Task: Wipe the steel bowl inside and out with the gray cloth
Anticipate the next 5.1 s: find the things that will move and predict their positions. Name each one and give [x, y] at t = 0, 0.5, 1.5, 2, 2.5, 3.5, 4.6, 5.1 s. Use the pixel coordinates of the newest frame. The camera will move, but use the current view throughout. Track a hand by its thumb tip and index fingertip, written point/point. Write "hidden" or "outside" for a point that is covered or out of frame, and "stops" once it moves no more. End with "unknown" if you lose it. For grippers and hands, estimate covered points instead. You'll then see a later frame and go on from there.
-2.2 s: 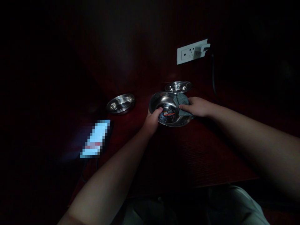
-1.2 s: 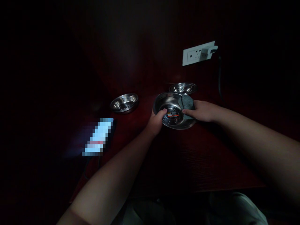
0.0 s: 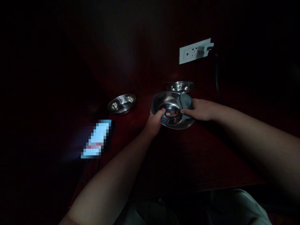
left hand: [165, 109]/[161, 104] [165, 109]/[160, 105] [164, 111]/[161, 107] [164, 110]/[161, 107] [164, 111]/[161, 108] [164, 110]/[162, 108] [165, 110]/[164, 109] [165, 110]/[164, 110]

